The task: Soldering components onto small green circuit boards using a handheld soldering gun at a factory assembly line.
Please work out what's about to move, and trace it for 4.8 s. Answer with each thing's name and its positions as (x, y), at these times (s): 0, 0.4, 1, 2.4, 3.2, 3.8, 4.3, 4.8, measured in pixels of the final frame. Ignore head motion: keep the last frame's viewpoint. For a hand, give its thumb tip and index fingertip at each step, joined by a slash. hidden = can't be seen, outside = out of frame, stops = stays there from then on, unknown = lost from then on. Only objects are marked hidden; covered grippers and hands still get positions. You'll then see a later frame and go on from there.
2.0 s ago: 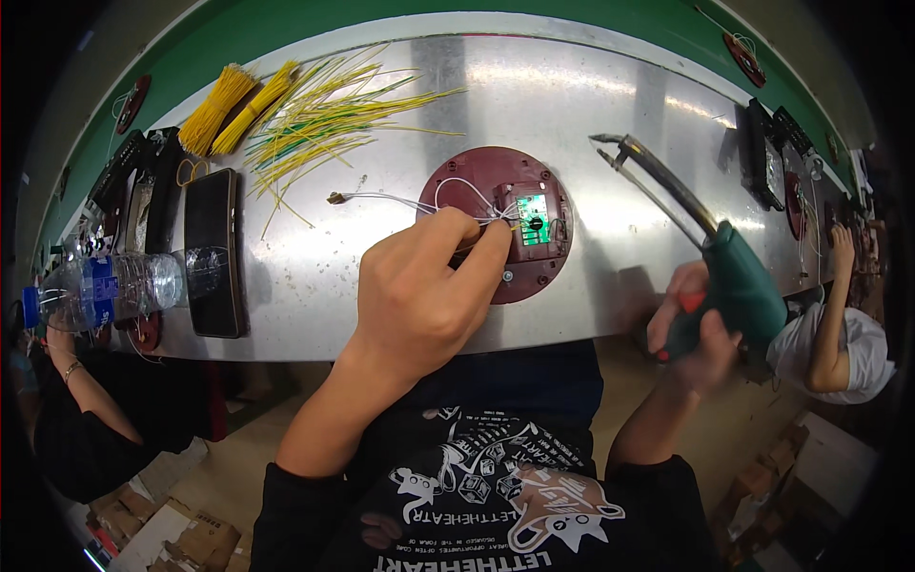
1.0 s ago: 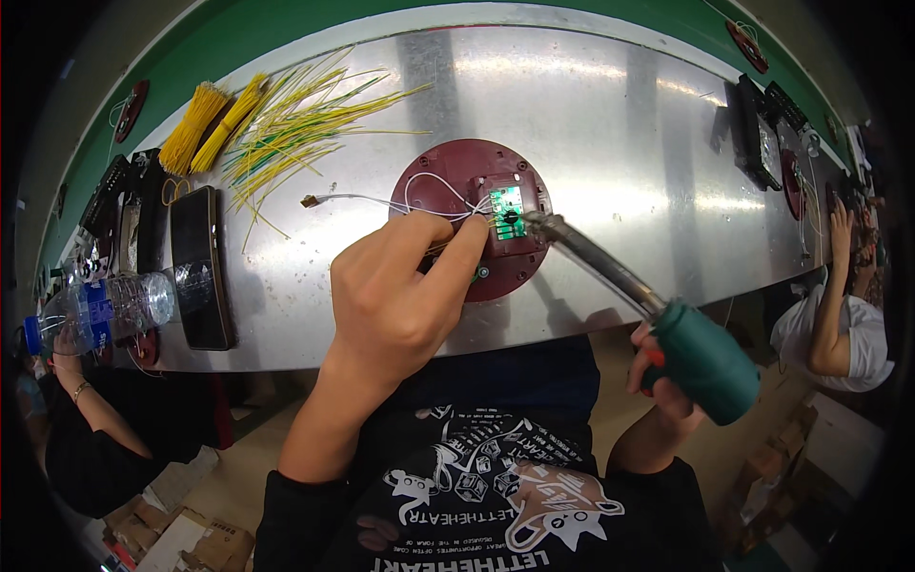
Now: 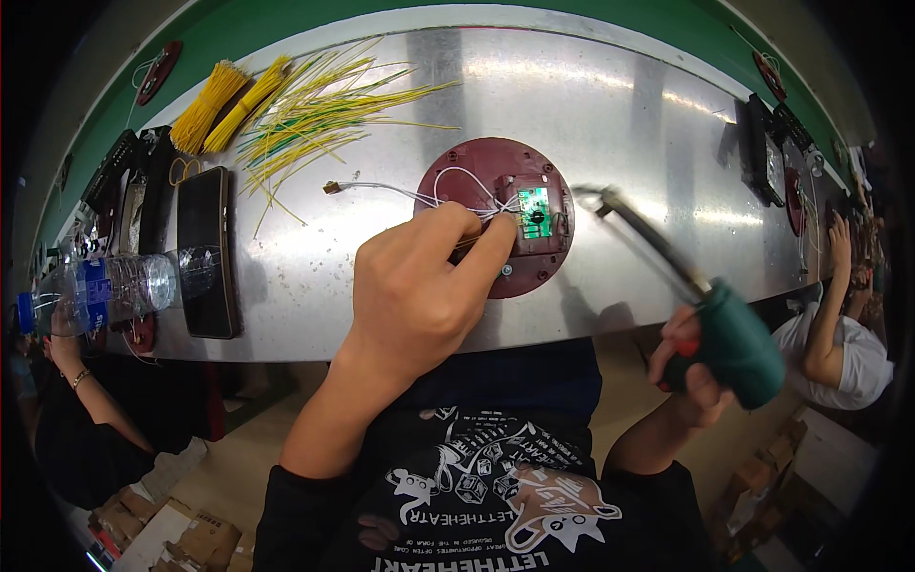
green soldering gun: (733, 337) (763, 241) (762, 242) (714, 352) (776, 248) (777, 259) (770, 267) (767, 268)
maroon disc with circuit board: (495, 217) (495, 217) (495, 217) (495, 217) (495, 217) (537, 217) outside outside
thin yellow wires: hidden hidden (527, 223) (512, 229) (535, 223) (565, 226) hidden hidden
left hand: (483, 249)/(501, 224) (482, 251)/(503, 224) (493, 233)/(493, 223) (491, 234)/(493, 221) (488, 235)/(491, 223) (481, 224)/(484, 220) outside outside
right hand: (696, 366)/(686, 314) (741, 260)/(712, 231) (741, 257)/(712, 229) (688, 390)/(675, 328) (759, 265)/(727, 234) (755, 272)/(725, 240) (748, 271)/(728, 244) (744, 272)/(730, 248)

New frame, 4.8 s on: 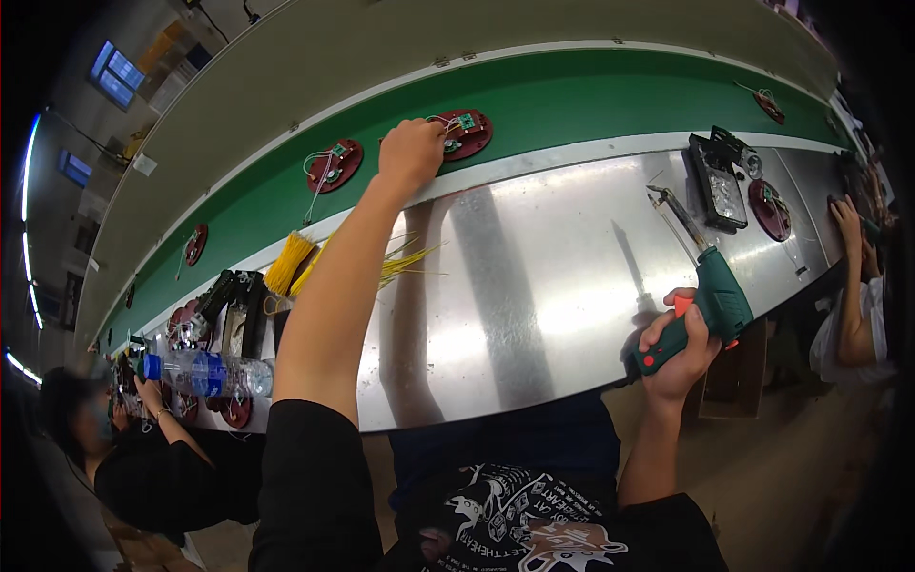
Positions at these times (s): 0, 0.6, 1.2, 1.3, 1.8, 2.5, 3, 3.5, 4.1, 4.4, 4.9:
green soldering gun: (721, 293) (721, 291) (721, 289) (721, 289) (721, 287) (721, 286) (720, 287) (718, 286) (712, 283) (700, 305) (633, 355)
maroon disc with circuit board: (457, 134) (490, 140) stops
maroon disc with circuit board: (335, 164) (359, 152) (467, 312) stops
thin yellow wires: hidden hidden hidden hidden hidden hidden hidden hidden (401, 234) (441, 273) (472, 304)
left hand: (439, 136)/(434, 135) (371, 139)/(350, 128) (490, 314)/(472, 276) (456, 288)/(439, 256) (380, 254)/(376, 245) (366, 228)/(363, 226) (392, 239)/(396, 237) (401, 254)/(401, 252) (394, 240)/(392, 234) (429, 283)/(427, 278) (468, 319)/(465, 311)

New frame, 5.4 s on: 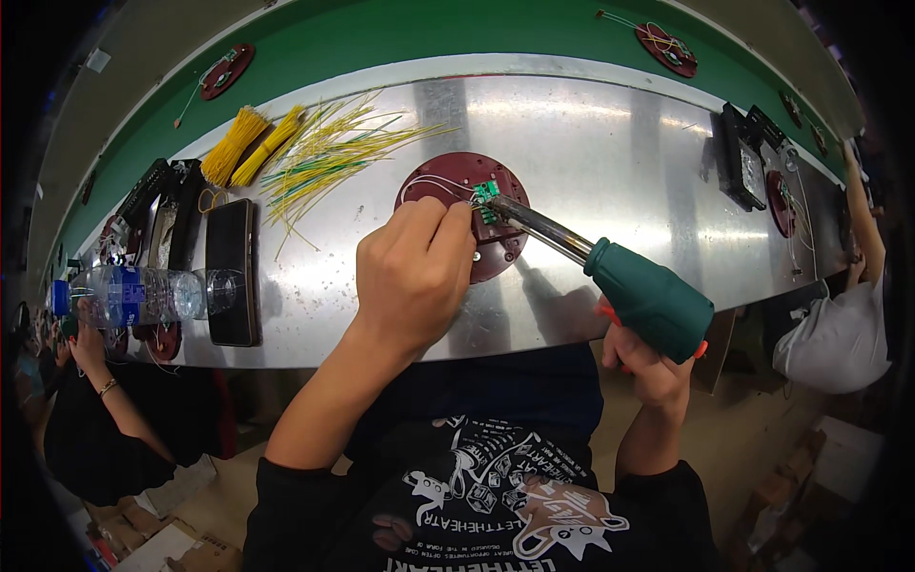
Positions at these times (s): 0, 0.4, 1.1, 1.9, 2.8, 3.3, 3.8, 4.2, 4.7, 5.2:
green soldering gun: (645, 296) (654, 283) (710, 280) (678, 285) (658, 297) (649, 305) (674, 291) (697, 245) (722, 222) (716, 231)
thin yellow wires: (475, 207) hidden hidden (445, 226) hidden hidden hidden hidden (467, 189) (467, 214)
right hand: (616, 341)/(611, 287) (628, 329)/(618, 268) (674, 317)/(675, 247) (646, 324)/(645, 254) (628, 344)/(622, 290) (619, 347)/(615, 301) (637, 323)/(635, 283) (671, 269)/(662, 225) (695, 244)/(670, 225) (694, 255)/(668, 231)

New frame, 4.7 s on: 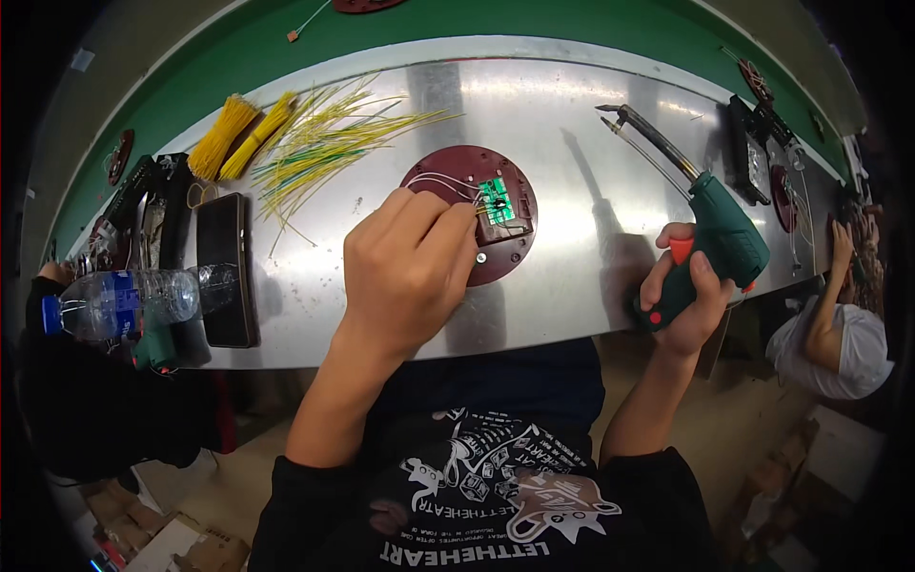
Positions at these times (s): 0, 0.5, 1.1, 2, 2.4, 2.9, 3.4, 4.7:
green soldering gun: (726, 230) (720, 239) (748, 258) (744, 262) (743, 250) stops
maroon disc with circuit board: (467, 216) (467, 216) (558, 85) outside stops
maroon disc with circuit board: (369, 3) (369, 3) (369, 3) outside (467, 239) stops
thin yellow wires: (479, 209) (480, 239) (544, 101) outside stops
left hand: (464, 232)/(467, 222) (465, 243)/(463, 226) (549, 116)/(568, 49) outside (477, 261)/(478, 214) (388, 142)/(383, 139) (367, 133)/(366, 129) (368, 133)/(376, 119)
right hand: (698, 251)/(673, 229) (697, 262)/(671, 235) (730, 262)/(703, 237) (717, 268)/(700, 243) (723, 257)/(696, 235) stops

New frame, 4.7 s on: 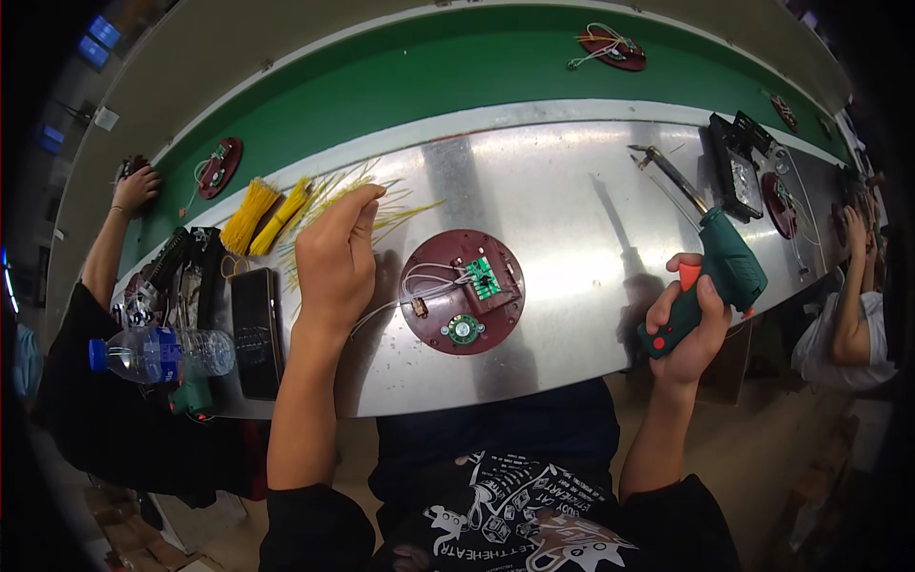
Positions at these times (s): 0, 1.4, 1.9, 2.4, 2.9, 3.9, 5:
green soldering gun: (731, 257) (623, 378) (624, 370) (629, 371) (628, 371) (661, 354) (662, 358)
thin yellow wires: (390, 186) (461, 288) hidden hidden hidden (468, 279) (466, 281)
left hand: (370, 205)/(376, 191) (447, 313)/(451, 291) stops
right hand: (712, 275)/(681, 260) (591, 409)/(593, 379) (592, 406)/(595, 381) (603, 400)/(597, 361) (600, 402)/(596, 365) (625, 395)/(620, 336) (629, 399)/(619, 349)

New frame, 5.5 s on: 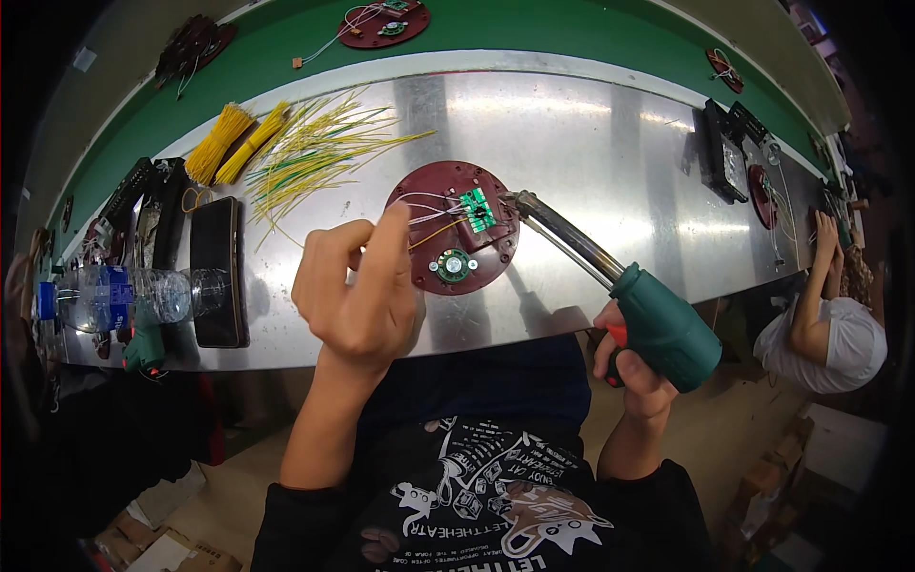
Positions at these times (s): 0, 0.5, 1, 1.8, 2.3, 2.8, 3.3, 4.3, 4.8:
green soldering gun: (665, 325) (636, 329) (632, 324) (726, 218) (716, 216) (719, 226) (733, 241) (739, 255) (736, 249)
maroon disc with circuit board: (452, 227) (452, 227) (452, 227) (452, 227) (452, 227) (463, 229) (429, 34) outside outside
maroon disc with circuit board: (383, 23) (383, 23) (383, 23) (383, 23) (383, 23) (383, 23) (383, 23) (567, 26) outside
thin yellow wires: (433, 233) (460, 224) (462, 223) (465, 222) (454, 222) (427, 232) (410, 132) (393, 17) hidden
left hand: (394, 234)/(397, 205) (436, 252)/(448, 222) (439, 246)/(450, 220) (441, 255)/(454, 224) (435, 253)/(452, 223) (453, 240)/(446, 202) (437, 41)/(417, 13) (552, 22)/(536, 23) outside
right hand: (625, 359)/(616, 299) (594, 364)/(596, 330) (593, 361)/(594, 323) (703, 237)/(677, 219) (697, 234)/(673, 222) (697, 239)/(677, 224) (712, 250)/(696, 230) (720, 256)/(701, 236) (718, 247)/(697, 228)

